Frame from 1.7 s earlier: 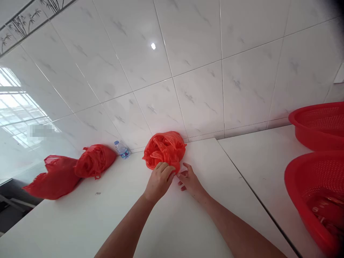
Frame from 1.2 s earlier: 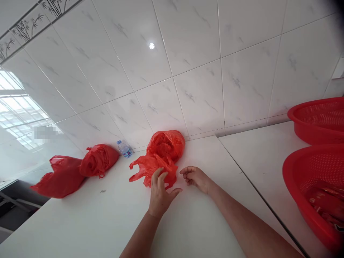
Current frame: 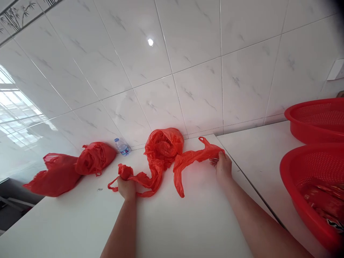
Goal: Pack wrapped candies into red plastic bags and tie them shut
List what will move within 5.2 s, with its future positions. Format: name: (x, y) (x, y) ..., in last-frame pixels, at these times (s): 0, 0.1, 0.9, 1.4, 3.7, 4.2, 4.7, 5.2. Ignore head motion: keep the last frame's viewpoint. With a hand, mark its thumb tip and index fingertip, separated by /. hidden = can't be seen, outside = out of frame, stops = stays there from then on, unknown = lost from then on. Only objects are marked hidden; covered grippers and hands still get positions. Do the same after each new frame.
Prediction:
red plastic bag: (192, 158) (193, 158) (189, 163) (195, 168) (199, 193) (200, 199) (199, 193) (197, 193)
red plastic bag: (144, 181) (145, 180) (159, 173) (145, 176) stops
left hand: (133, 175)/(127, 173) (136, 171)/(125, 168) (160, 190)/(163, 183) (184, 184)/(183, 178) (171, 203)/(177, 199) unknown
right hand: (219, 152)/(216, 152) (217, 153)/(215, 153) (215, 163)/(212, 155) (217, 170)/(221, 157) (212, 178)/(214, 180) (201, 198)/(200, 187) (209, 170)/(208, 168) (215, 167)/(210, 164)

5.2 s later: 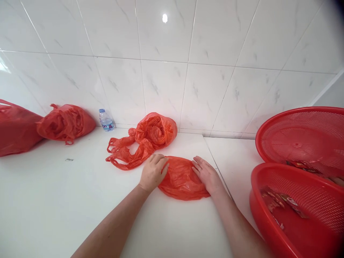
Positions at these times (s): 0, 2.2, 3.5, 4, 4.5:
red plastic bag: (182, 178) (179, 172) (181, 169) stops
few red wrapped candies: (291, 203) hidden hidden hidden (264, 207)
left hand: (167, 164)/(169, 161) (154, 160)/(151, 155) stops
right hand: (203, 160)/(198, 157) (261, 207)/(265, 214) unknown

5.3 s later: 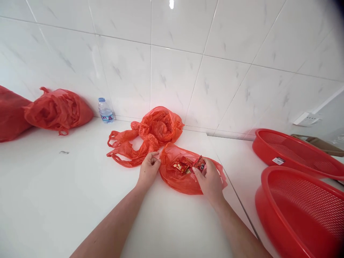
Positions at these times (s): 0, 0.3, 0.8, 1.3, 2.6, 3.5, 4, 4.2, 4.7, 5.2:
red plastic bag: (185, 172) (185, 171) (186, 170) (192, 173) (191, 167) (193, 176) (190, 180) (195, 177) (194, 183) (190, 191)
few red wrapped candies: (200, 165) (193, 172) (189, 175) (189, 175) (189, 175) hidden hidden hidden hidden hidden
left hand: (161, 159)/(159, 154) (162, 159)/(160, 154) (160, 158)/(158, 154) (169, 165)/(168, 157) (175, 177)/(175, 159) (167, 164)/(168, 160) (173, 171)/(174, 162) (179, 173)/(181, 167) (178, 176)/(182, 167) (171, 165)/(173, 170)
right hand: (196, 168)/(199, 160) (193, 174)/(192, 158) (210, 165)/(215, 151) (215, 170)/(219, 172) (214, 181)/(206, 161) (238, 162)/(228, 154) (210, 171)/(199, 163) (223, 164)/(221, 162) (217, 167)/(216, 164) (201, 169)/(193, 173)

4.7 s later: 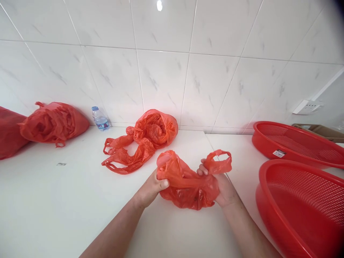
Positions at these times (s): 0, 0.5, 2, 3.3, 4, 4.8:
red plastic bag: (187, 186) (182, 195) (184, 200) (189, 188) (189, 174) (94, 149)
left hand: (169, 181)/(174, 171) (165, 169)/(167, 174) (171, 178)/(177, 178) (168, 174)/(173, 176) (159, 170)/(161, 163) (93, 157)/(85, 154)
right hand: (210, 168)/(209, 165) (193, 172)/(185, 176) (188, 177)/(182, 172) (207, 165)/(207, 161) (215, 163)/(217, 158) (187, 174)/(184, 173)

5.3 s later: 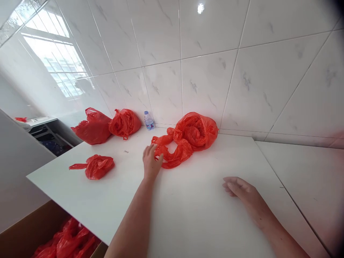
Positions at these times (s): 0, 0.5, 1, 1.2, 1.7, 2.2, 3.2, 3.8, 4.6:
red plastic bag: (175, 154) (214, 171) (226, 174) (227, 173) (239, 196) (229, 185) (234, 189) (228, 190) (232, 184)
left hand: (161, 155)/(158, 146) (213, 181)/(211, 180) (190, 162)/(189, 164) (192, 162)/(191, 164) (215, 189)/(214, 168) (190, 169)/(191, 165) (205, 178)/(210, 174) (208, 202)/(213, 177) (202, 175)/(207, 171)
right hand: (228, 183)/(225, 181) (215, 190)/(214, 185) (259, 175)/(254, 175) (272, 172)/(260, 169) (225, 184)/(223, 181) (254, 184)/(255, 173) (236, 192)/(232, 188) (250, 181)/(245, 178) (343, 210)/(335, 194)

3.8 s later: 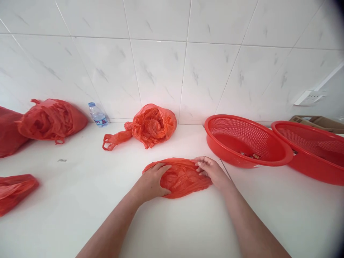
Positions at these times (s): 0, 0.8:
red plastic bag: (179, 177) (179, 170)
left hand: (167, 191)/(171, 167) (160, 168)/(164, 163)
right hand: (198, 163)/(196, 161) (244, 167)/(241, 158)

